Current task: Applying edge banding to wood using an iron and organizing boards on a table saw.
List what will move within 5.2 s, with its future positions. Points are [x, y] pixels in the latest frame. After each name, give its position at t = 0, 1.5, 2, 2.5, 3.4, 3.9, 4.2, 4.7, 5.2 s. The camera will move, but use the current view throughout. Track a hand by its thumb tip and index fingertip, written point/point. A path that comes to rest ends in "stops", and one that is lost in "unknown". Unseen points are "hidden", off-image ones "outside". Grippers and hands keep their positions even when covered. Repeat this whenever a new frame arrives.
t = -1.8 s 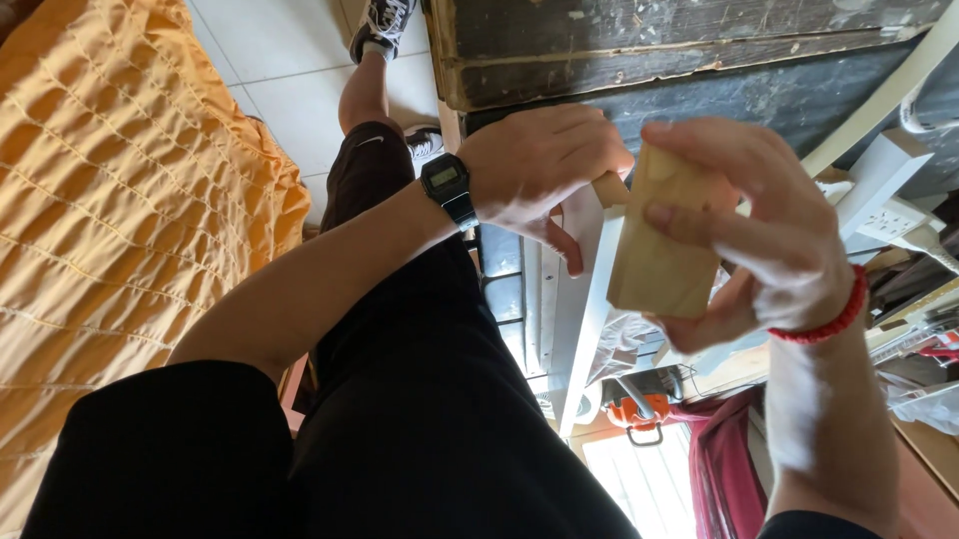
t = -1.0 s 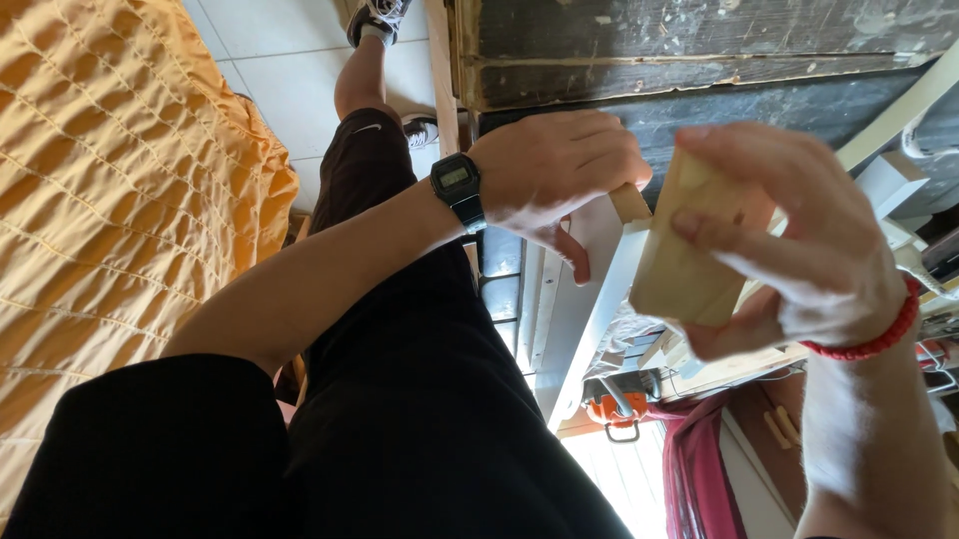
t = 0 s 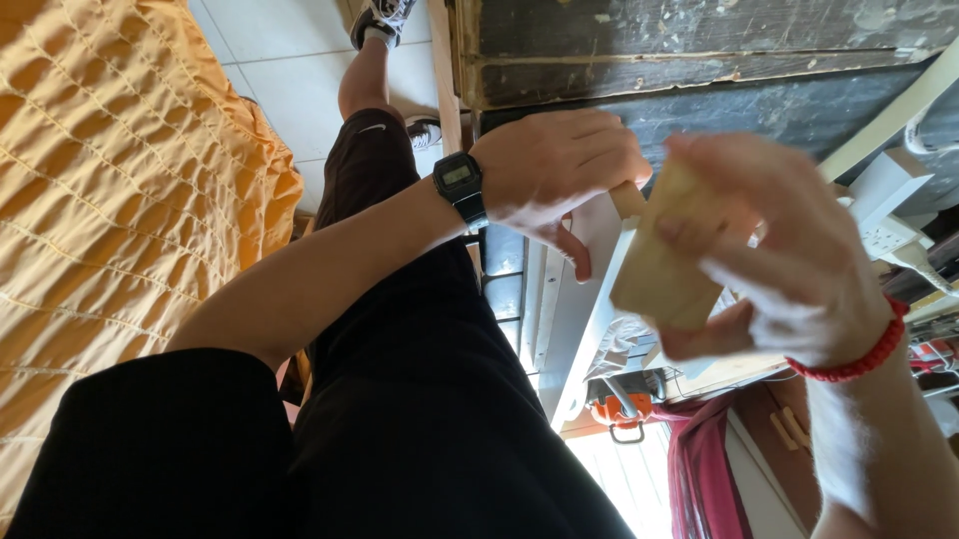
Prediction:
small wooden block: [674, 247] [666, 448] [587, 433] [571, 408] [588, 440] [571, 436] [560, 432] [556, 448] [547, 452]
long white board: [590, 317] [579, 334] [590, 380] [589, 389] [603, 440] [586, 421] [579, 416] [574, 422] [570, 417]
left hand: [591, 293]/[634, 180] [661, 269]/[669, 235] [702, 347]/[737, 334] [548, 366]/[590, 360] [561, 460]/[607, 387] [545, 425]/[598, 383] [542, 418]/[587, 381] [538, 423]/[579, 392] [539, 415]/[578, 389]
right hand: [636, 337]/[667, 224] [640, 465]/[684, 436] [553, 424]/[608, 432] [551, 402]/[584, 408] [576, 443]/[587, 437] [562, 439]/[570, 437] [547, 429]/[563, 438] [553, 447]/[559, 448] [537, 441]/[558, 454]

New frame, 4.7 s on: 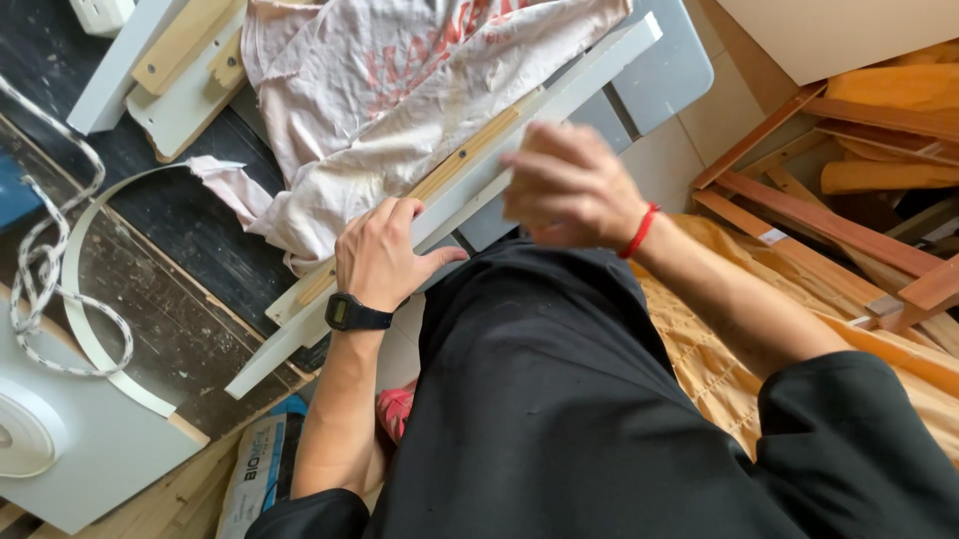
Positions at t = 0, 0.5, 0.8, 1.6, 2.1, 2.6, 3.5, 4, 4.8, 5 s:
small wooden block: [524, 180] [621, 102] [639, 64] outside outside [675, 11] [662, 17] [666, 20] stops
long white board: [457, 196] [455, 205] [454, 196] [436, 215] [417, 228] [427, 225] outside outside outside outside
left hand: [471, 253]/[415, 219] [473, 242]/[421, 210] [479, 234]/[427, 206] [504, 194]/[481, 147] [442, 230]/[436, 202] [422, 236]/[424, 214] [118, 250]/[65, 298] outside outside outside
right hand: [524, 188]/[514, 188] [593, 143]/[586, 115] [610, 116]/[605, 77] [733, 26]/outside [678, 33]/outside [651, 62]/outside [644, 49]/outside [642, 50]/outside [656, 52]/outside [660, 52]/outside

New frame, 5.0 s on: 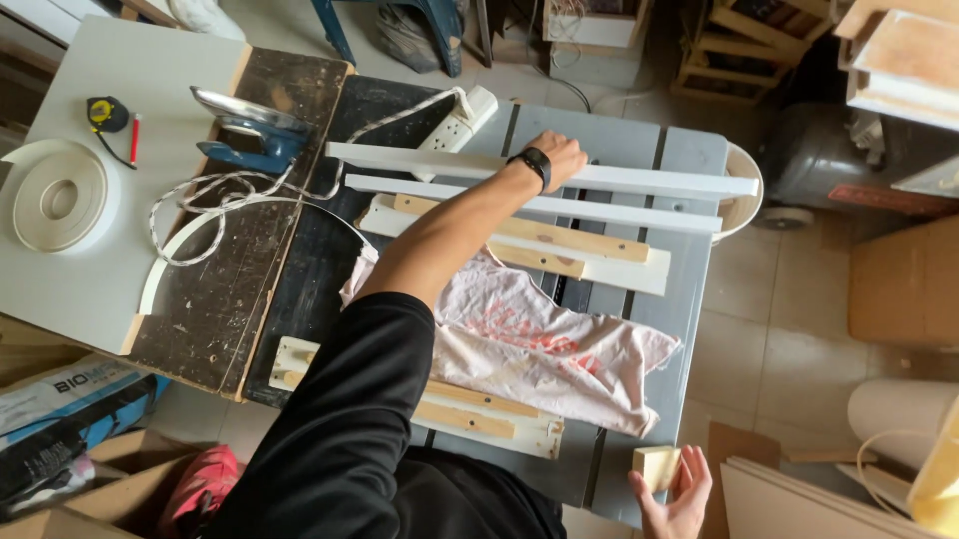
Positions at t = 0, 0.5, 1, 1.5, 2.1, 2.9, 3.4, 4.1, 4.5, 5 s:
long white board: [545, 171] [531, 154] [535, 174] [530, 180] [517, 181] [515, 181] [510, 180] stops
left hand: [557, 160]/[566, 167] [547, 142]/[558, 152] [550, 161]/[556, 171] [551, 177]/[554, 177] [537, 186]/[541, 175] [536, 186]/[535, 176] [533, 189]/[545, 169] [552, 196]/[552, 176] stops

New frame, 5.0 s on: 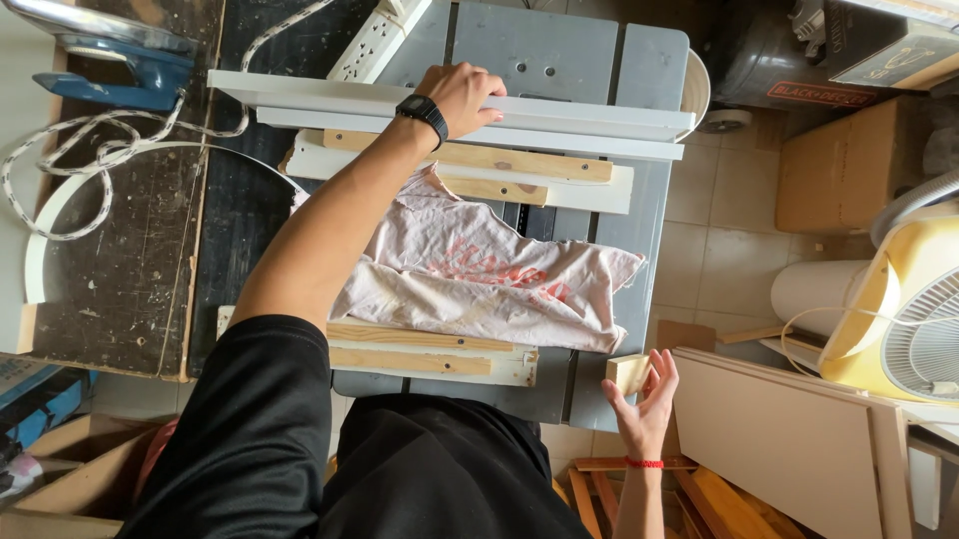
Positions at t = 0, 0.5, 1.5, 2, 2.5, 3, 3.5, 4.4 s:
small wooden block: [628, 374] [627, 375] [622, 372] [618, 370] [616, 375] [602, 361] [597, 345] [597, 345]
long white board: [453, 108] [457, 103] [481, 77] stops
pale pink rag with red print: [477, 274] [477, 274] [465, 276] [457, 267] [456, 258] [463, 266] stops
left hand: [499, 116]/[497, 96] [481, 115]/[478, 100] [449, 214]/[466, 184] [392, 266]/[391, 224] [395, 284]/[408, 255] [412, 316]/[420, 301] [387, 431]/[400, 427] [537, 510]/[554, 515]
right hand: [608, 385]/[664, 351] [606, 385]/[664, 353] [592, 383]/[661, 353] [583, 384]/[647, 357] [580, 391]/[644, 359] [574, 378]/[630, 340] [556, 366]/[614, 345] outside

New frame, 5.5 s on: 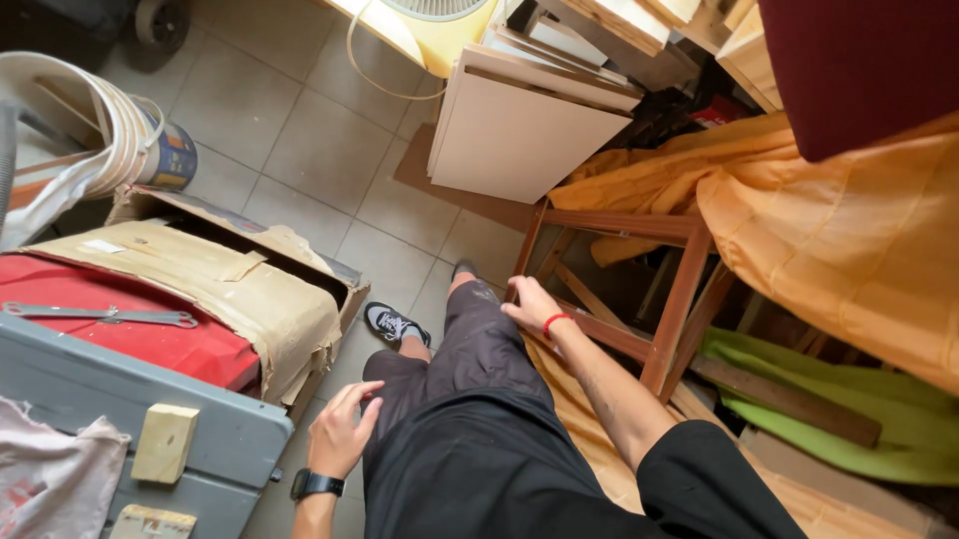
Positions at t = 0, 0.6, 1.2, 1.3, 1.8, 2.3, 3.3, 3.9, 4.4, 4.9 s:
white rectangular panel: [517, 138] [514, 132] [523, 151] [529, 160] [501, 212] [495, 223] [493, 224] [474, 227] [466, 233] [469, 248]
left hand: [377, 402]/[382, 387] [440, 374]/[434, 369] [453, 329]/[448, 329] [455, 325]/[450, 324] [461, 341]/[456, 343] [462, 337]/[457, 338] [465, 331]/[460, 334] [468, 325]/[464, 328] [462, 321]/[458, 324] [432, 331]/[431, 333]
right hand: [503, 306]/[510, 281] [542, 138]/[548, 102] [532, 147]/[543, 106] [532, 159]/[540, 122] [528, 222]/[525, 213] [525, 249]/[518, 245] [523, 252]/[520, 253] [492, 245]/[489, 248] [479, 252]/[470, 257] [469, 286]/[459, 289]

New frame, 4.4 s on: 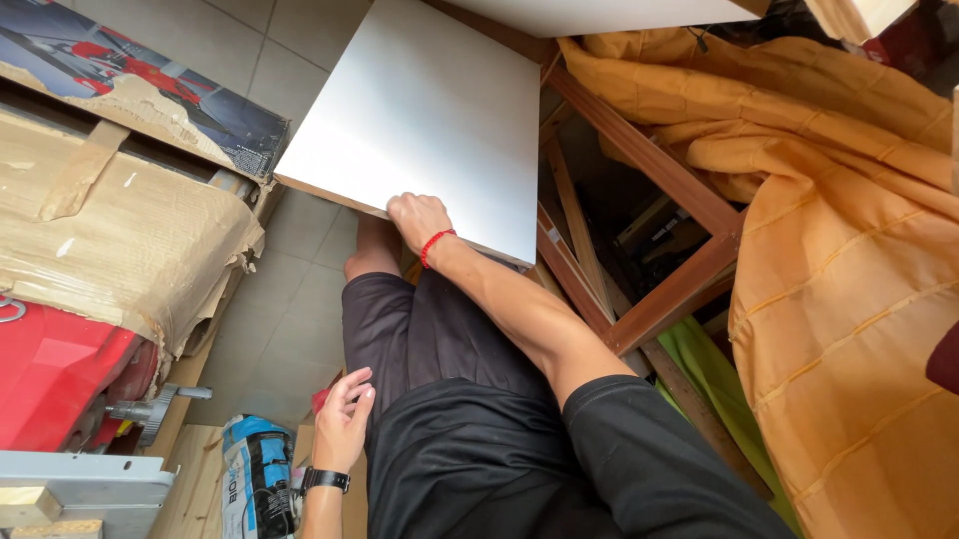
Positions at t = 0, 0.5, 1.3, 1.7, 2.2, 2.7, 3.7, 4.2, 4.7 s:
white rectangular panel: [424, 123] [428, 134] [419, 143] [421, 143] [425, 138] [479, 103] [556, 67] [556, 76] [550, 81]
left hand: [368, 390]/[370, 372] [332, 390]/[335, 373] [318, 385]/[322, 370] [323, 383]/[327, 368] [332, 388]/[335, 371] [361, 388]/[363, 370] stops
right hand: [424, 214]/[409, 223] [412, 239]/[396, 244] [403, 247]/[388, 248] [407, 247]/[391, 249] [434, 229]/[428, 230] [527, 149]/[536, 126] [631, 60]/[661, 12] [629, 62]/[658, 18] [620, 60]/[636, 25]

